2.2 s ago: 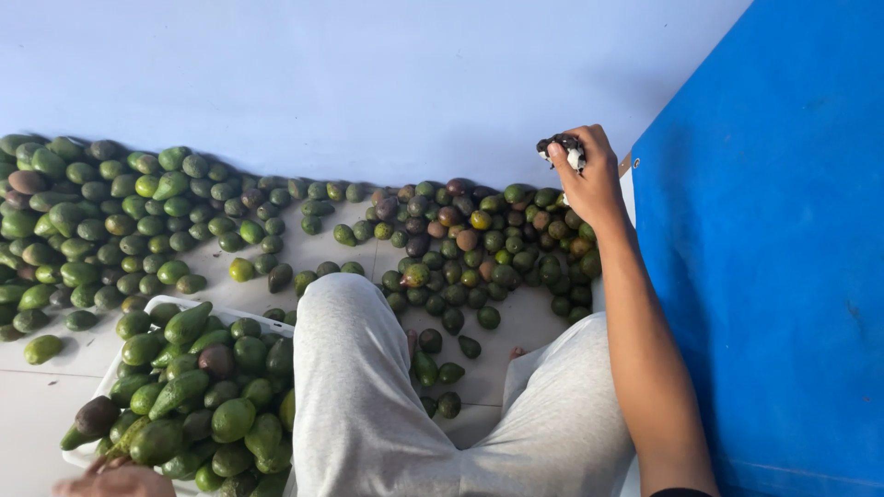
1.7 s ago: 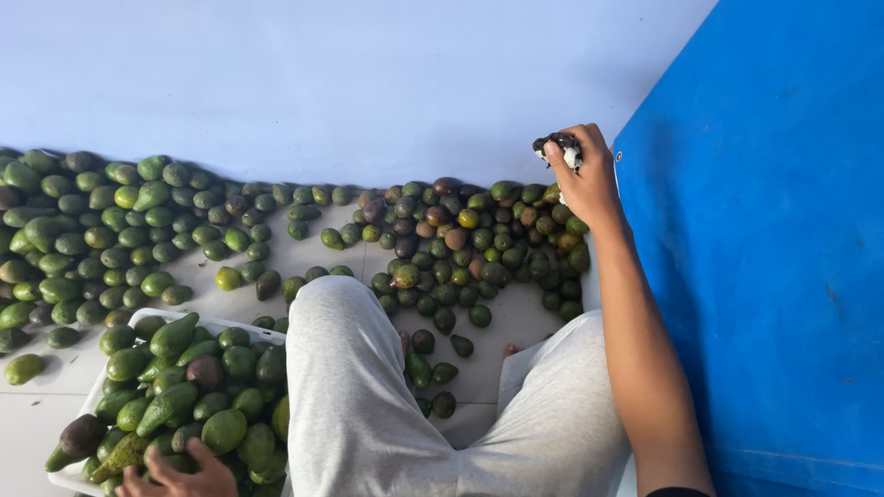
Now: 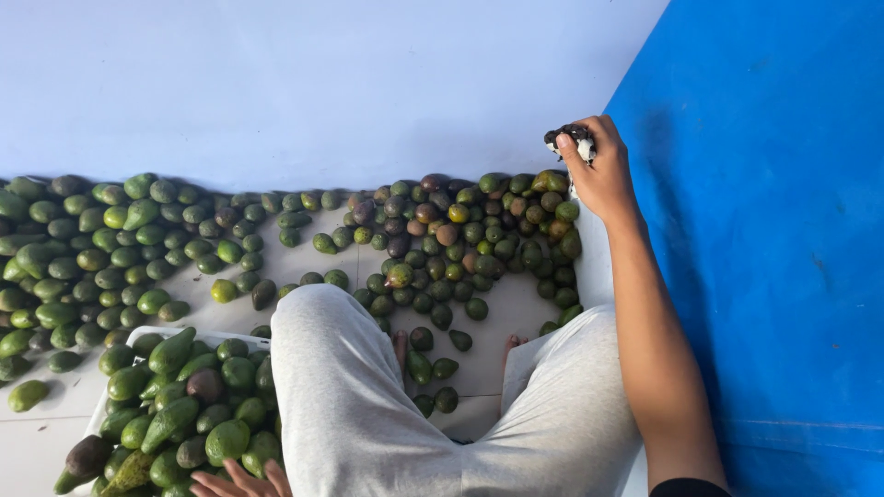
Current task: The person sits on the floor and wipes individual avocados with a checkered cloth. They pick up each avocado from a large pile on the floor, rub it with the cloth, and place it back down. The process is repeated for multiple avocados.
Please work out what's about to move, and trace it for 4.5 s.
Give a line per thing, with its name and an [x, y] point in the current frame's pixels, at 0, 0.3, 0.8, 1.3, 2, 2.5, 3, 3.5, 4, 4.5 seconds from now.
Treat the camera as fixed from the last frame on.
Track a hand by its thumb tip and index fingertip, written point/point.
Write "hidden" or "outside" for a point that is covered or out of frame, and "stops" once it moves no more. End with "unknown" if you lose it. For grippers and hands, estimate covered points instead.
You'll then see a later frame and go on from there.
black and white checkered cloth: [572, 142] [578, 139] [590, 147] [585, 154] [577, 134] [545, 121] [500, 133] [506, 128] [521, 125] [521, 129]
round brownish-green avocado: hidden hidden hidden [458, 188] [473, 157] [495, 99] [466, 116] [470, 129] [482, 146] [483, 130]
left hand: [275, 462]/[224, 459] [204, 340]/[143, 328] [402, 163]/[400, 131] [470, 202]/[464, 188] [479, 162]/[470, 149] [499, 110]/[489, 88] [480, 130]/[454, 115] [486, 144]/[459, 127] [480, 161]/[483, 128] [493, 147]/[471, 124]
right hand: [563, 130]/[566, 136] [568, 132]/[574, 134] [575, 136]/[584, 139] [573, 151]/[574, 147] [565, 126]/[570, 127] [551, 94]/[542, 107] [494, 120]/[496, 115] [505, 113]/[502, 109] [528, 107]/[518, 101] [541, 107]/[519, 103]

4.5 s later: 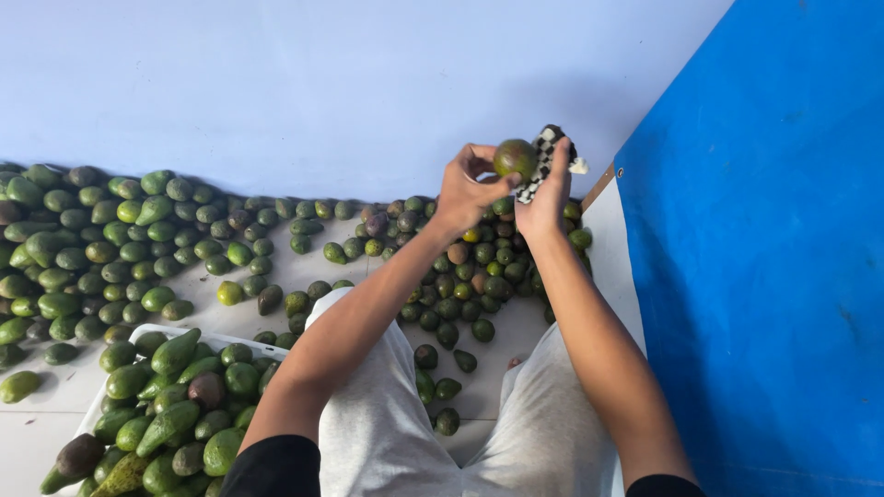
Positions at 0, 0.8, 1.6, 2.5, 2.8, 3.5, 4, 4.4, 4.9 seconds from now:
black and white checkered cloth: [547, 160] [517, 163] [554, 154] [548, 152] [546, 154] [523, 171] [504, 165] [530, 155] [531, 155]
round brownish-green avocado: [514, 160] [509, 185] [521, 161] [513, 163] [511, 161] [501, 146] [488, 177] [499, 156] [501, 149]
left hand: [522, 177]/[501, 153] [516, 208]/[505, 179] [500, 165]/[500, 150] [519, 182]/[500, 151] [520, 180]/[498, 153] [512, 163]/[487, 144] [505, 199]/[494, 170] [505, 160]/[497, 148] [508, 168]/[489, 142]
right hand: [569, 142]/[545, 135] [498, 162]/[506, 161] [561, 141]/[561, 142] [550, 138]/[548, 130] [556, 139]/[558, 135] [540, 144]/[520, 146] [489, 158]/[497, 158] [528, 141]/[527, 140] [544, 140]/[531, 140]

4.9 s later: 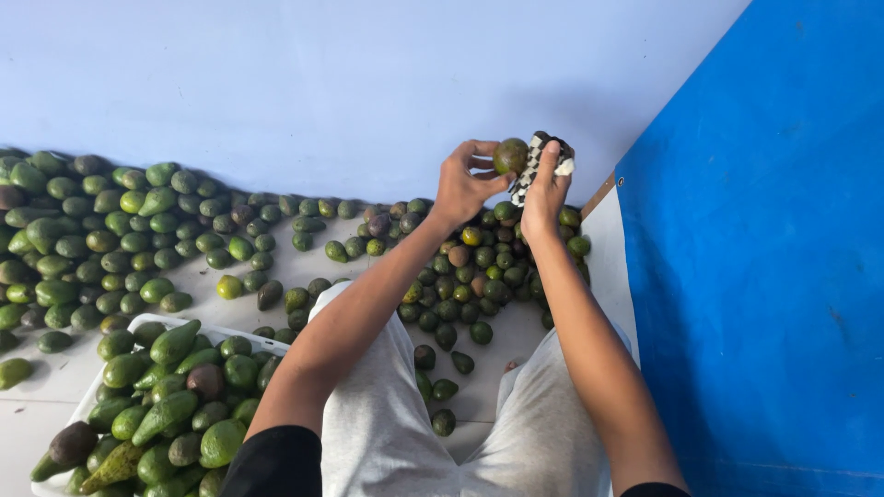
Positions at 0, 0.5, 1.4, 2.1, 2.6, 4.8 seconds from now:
black and white checkered cloth: [540, 163] [545, 164] [522, 170] [553, 164] [535, 166] [685, 209]
round brownish-green avocado: [510, 156] [521, 182] [505, 189] [525, 164] [506, 156] hidden
left hand: [517, 174]/[498, 149] [522, 200]/[514, 171] [509, 210]/[502, 176] [514, 168]/[507, 153] [511, 169]/[492, 150] [201, 466]/[174, 490]
right hand: [553, 148]/[540, 148] [551, 142]/[533, 148] [507, 160]/[515, 163] [564, 144]/[550, 144] [537, 147]/[533, 147] [724, 182]/[690, 188]

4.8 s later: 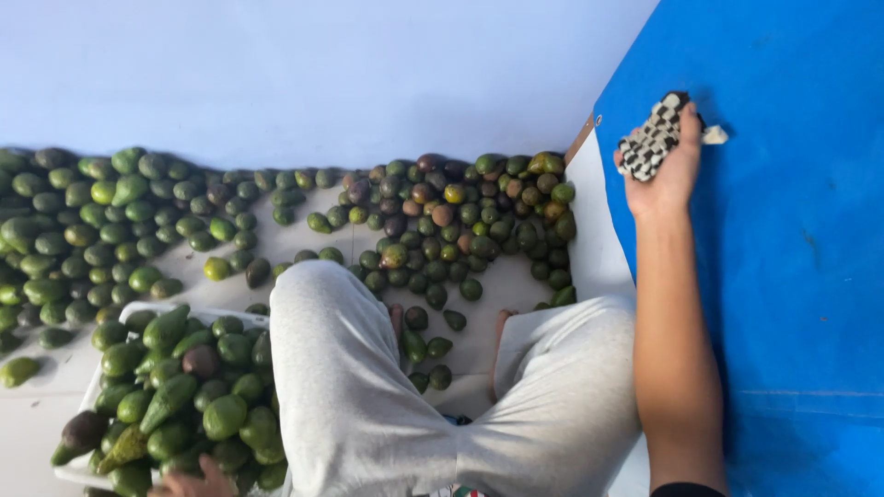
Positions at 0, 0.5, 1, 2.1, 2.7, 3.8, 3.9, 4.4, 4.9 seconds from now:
black and white checkered cloth: [655, 138] [675, 144] [674, 153] [669, 145] [666, 142] [518, 91] [509, 91] [508, 79] [505, 76]
round bright green avocado: hidden hidden hidden hidden [477, 222] [493, 123] [485, 126] [470, 100] [470, 96]
right hand: [694, 103]/[660, 114] [715, 105]/[681, 125] [713, 113]/[680, 128] [703, 109]/[682, 116] [697, 106]/[676, 111] [521, 72]/[509, 75] [512, 70]/[503, 76] [501, 49]/[520, 65] [505, 57]/[498, 59]

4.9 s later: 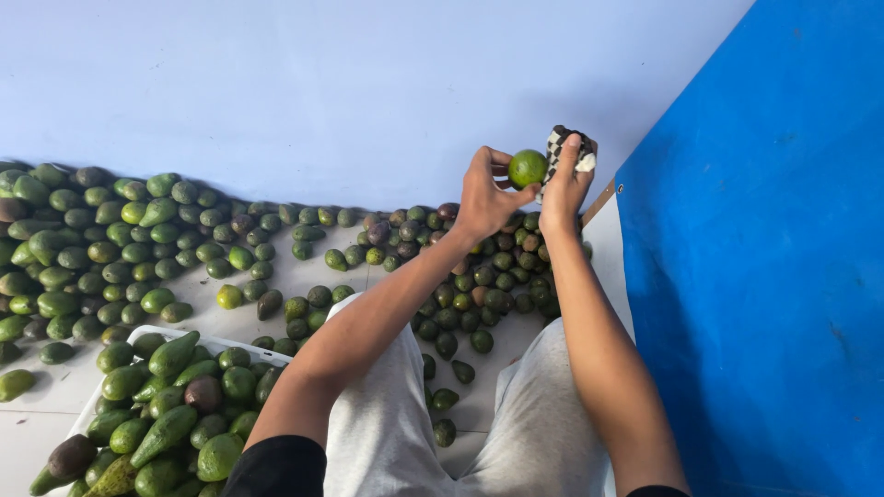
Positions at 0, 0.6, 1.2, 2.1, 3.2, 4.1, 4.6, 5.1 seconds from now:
black and white checkered cloth: [565, 156] [557, 164] [557, 164] [541, 174] [552, 162] [524, 175] [573, 159] [559, 167]
round bright green avocado: [528, 170] [524, 168] [522, 161] [521, 154] [527, 185] [507, 177] [541, 161] [525, 162]
left hand: [539, 184]/[507, 162] [520, 184]/[521, 151] [533, 178]/[509, 155] [531, 167]/[505, 156] [529, 202]/[519, 169] [526, 181]/[506, 163] [524, 162]/[518, 148] [526, 174]/[518, 149]
right hand: [569, 140]/[559, 139] [568, 139]/[554, 135] [562, 136]/[570, 139] [570, 156]/[543, 150] [536, 146]/[537, 149] [507, 168]/[522, 161] [581, 141]/[576, 138] [563, 144]/[554, 146]

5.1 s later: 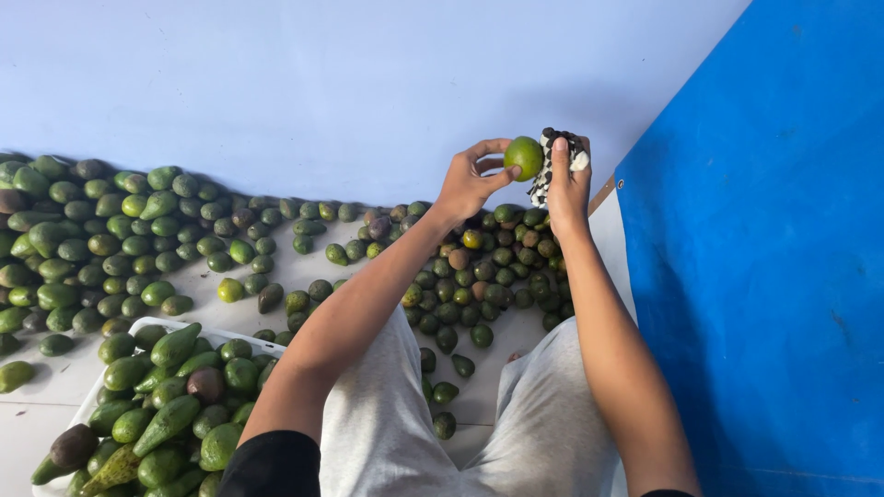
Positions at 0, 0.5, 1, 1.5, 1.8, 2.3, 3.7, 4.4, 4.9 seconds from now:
black and white checkered cloth: [557, 163] [555, 163] [550, 169] [535, 182] [554, 172] [529, 173] [586, 176] [629, 195] [615, 187]
round bright green avocado: [524, 157] [525, 161] [519, 155] [519, 153] [527, 178] [499, 176] hidden hidden hidden
left hand: [524, 169]/[516, 145] [528, 176]/[513, 144] [528, 168]/[505, 150] [527, 163]/[508, 147] [535, 194]/[525, 163] [516, 197]/[505, 170] [291, 246]/[285, 238] [489, 242]/[483, 230] [505, 259]/[506, 249]
right hand: [561, 140]/[552, 142] [561, 141]/[555, 145] [556, 148]/[560, 147] [560, 161]/[541, 158] [549, 142]/[547, 151] [511, 169]/[520, 168] [572, 169]/[580, 172] [618, 176]/[620, 192] [600, 176]/[610, 183]

